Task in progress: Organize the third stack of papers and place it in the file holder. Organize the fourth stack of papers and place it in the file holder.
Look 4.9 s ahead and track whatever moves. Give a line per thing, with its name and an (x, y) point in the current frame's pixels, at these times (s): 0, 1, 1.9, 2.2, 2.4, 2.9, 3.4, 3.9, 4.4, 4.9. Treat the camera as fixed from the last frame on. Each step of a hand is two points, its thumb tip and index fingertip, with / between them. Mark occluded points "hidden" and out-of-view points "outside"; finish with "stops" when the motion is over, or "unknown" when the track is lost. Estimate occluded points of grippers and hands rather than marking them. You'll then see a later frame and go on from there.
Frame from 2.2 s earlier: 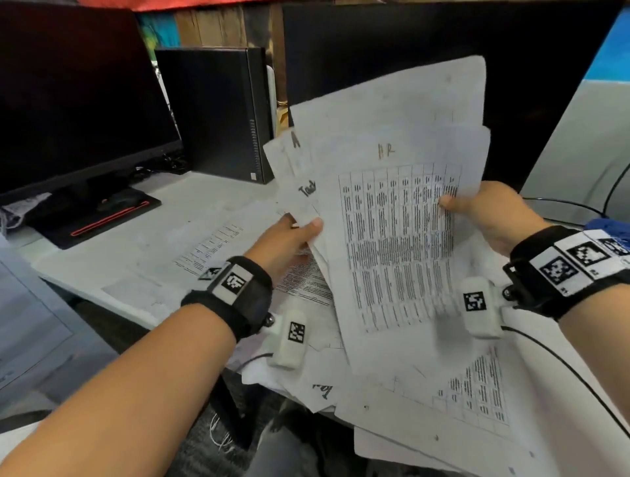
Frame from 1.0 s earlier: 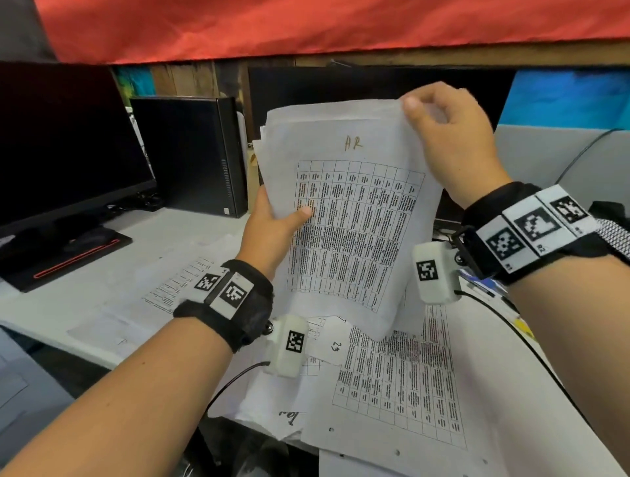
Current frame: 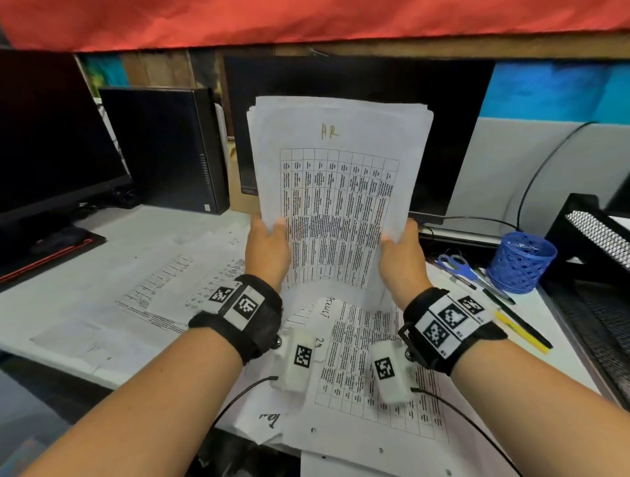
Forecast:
paper stack marked HR in gold: (337, 205) (340, 199) hidden hidden hidden hidden hidden outside outside hidden
paper stack marked TASKLIST 23: (300, 329) (300, 329) (300, 329) (300, 329) (300, 329) (300, 329) (300, 329) (300, 329) (300, 329) (260, 300)
left hand: (280, 215)/(275, 203) (289, 229)/(285, 221) unknown

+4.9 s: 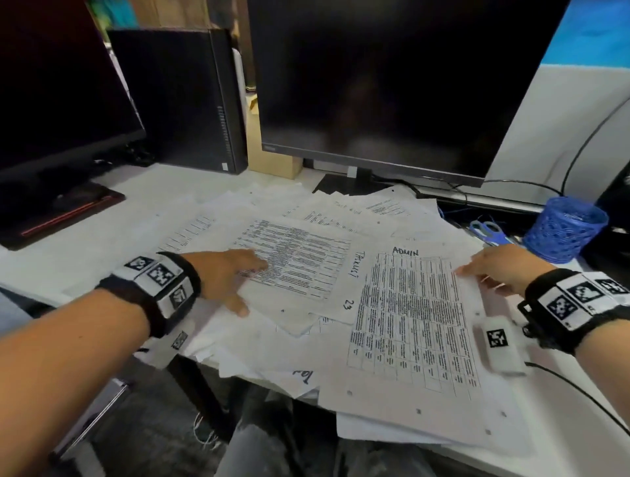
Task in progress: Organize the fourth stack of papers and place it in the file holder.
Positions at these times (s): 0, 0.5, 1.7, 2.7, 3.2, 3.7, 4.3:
paper stack marked TASKLIST 23: (293, 258) (304, 241) (340, 259) (377, 268) (407, 303) (404, 293) (406, 289)
left hand: (248, 310)/(271, 263) (271, 265)/(274, 271) (276, 238)/(276, 245) (316, 258)/(318, 247) (292, 269)/(290, 266) (325, 265)/(328, 271) (289, 251)/(310, 228)
right hand: (456, 273)/(478, 275) (455, 251)/(461, 255) (459, 265)/(452, 259) (426, 246)/(417, 250) (454, 293)/(454, 294) (440, 279)/(442, 284) (450, 276)/(453, 276)

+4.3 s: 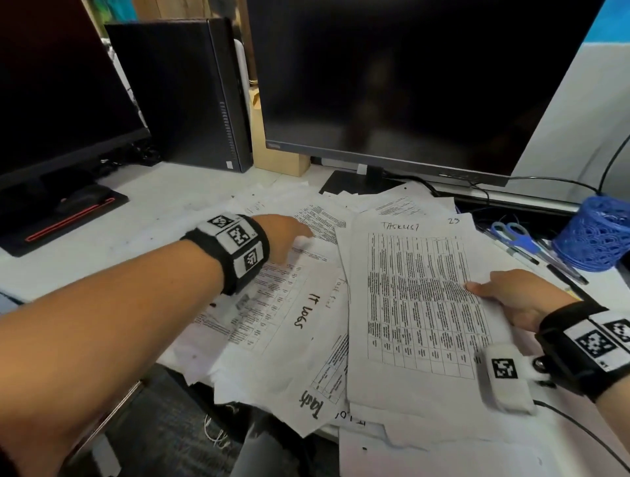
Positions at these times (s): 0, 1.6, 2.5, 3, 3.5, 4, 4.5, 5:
paper stack marked TASKLIST 23: (418, 305) (369, 244) (429, 281) (423, 300) (422, 301) (426, 303) (425, 298) (467, 248)
left hand: (291, 259)/(314, 233) (294, 200)/(292, 208) (236, 278)/(218, 267) unknown
right hand: (469, 288)/(472, 287) (430, 240)/(413, 233) (464, 287)/(472, 278) (457, 302)/(466, 301) (462, 307)/(467, 298) (470, 298)/(465, 293) (464, 299)/(457, 280) (508, 249)/(498, 234)

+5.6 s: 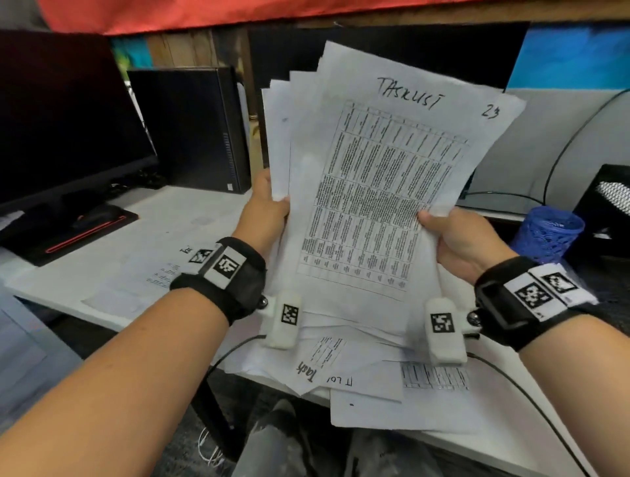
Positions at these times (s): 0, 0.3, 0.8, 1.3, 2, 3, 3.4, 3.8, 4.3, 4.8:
paper stack marked TASKLIST 23: (374, 202) (375, 199) (382, 191) (369, 194) (373, 181) (383, 165) (451, 199) hidden hidden hidden
left hand: (291, 191)/(284, 171) (307, 179)/(303, 169) (330, 173)/(315, 162) (321, 179)/(304, 165) (307, 168)/(299, 152) (317, 204)/(318, 195) (383, 213)/(390, 200) unknown
right hand: (418, 217)/(410, 203) (423, 205)/(414, 188) (431, 188)/(439, 169) (433, 77)/(415, 69) (436, 196)/(431, 185) (437, 226)/(433, 215) (506, 249)/(494, 241) unknown

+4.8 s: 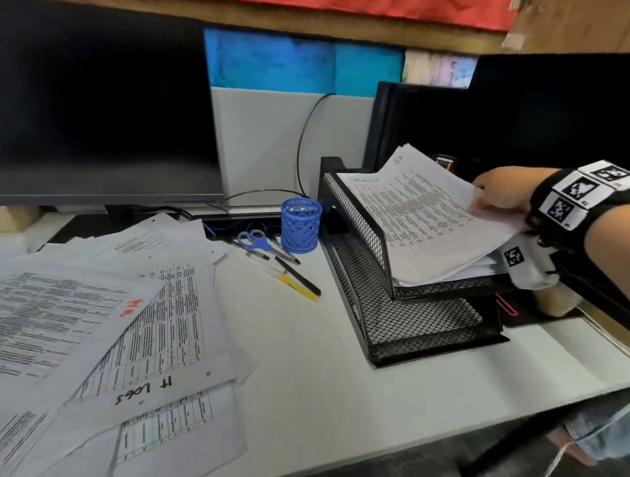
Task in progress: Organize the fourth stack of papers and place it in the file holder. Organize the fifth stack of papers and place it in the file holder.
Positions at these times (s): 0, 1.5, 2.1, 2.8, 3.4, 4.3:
paper stack marked HR in red: (44, 325) (44, 325) (52, 319) (69, 315) (54, 330) (16, 317)

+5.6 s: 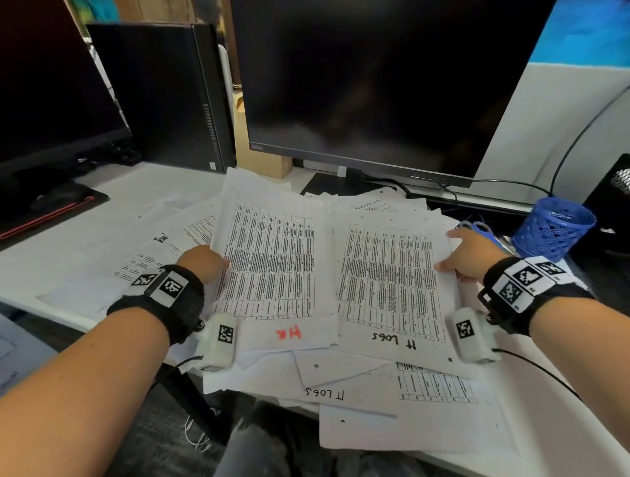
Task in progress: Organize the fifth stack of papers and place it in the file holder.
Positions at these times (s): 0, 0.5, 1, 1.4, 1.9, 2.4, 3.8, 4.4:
paper stack marked HR in red: (274, 264) (269, 260) (269, 260) (273, 262) (289, 242) (305, 253) (276, 302) (274, 287)
left hand: (228, 261)/(211, 266) (222, 259)/(208, 266) (224, 263)/(214, 263) (224, 262)/(213, 265) (245, 243)/(235, 247) (255, 247)/(236, 227) (236, 267)/(226, 267) (222, 251)/(215, 255)
right hand: (438, 265)/(448, 237) (429, 257)/(433, 262) (402, 260)/(404, 266) (370, 269)/(394, 266) (409, 234)/(410, 231) (401, 245)/(399, 266) (443, 256)/(441, 258) (368, 258)/(367, 259)

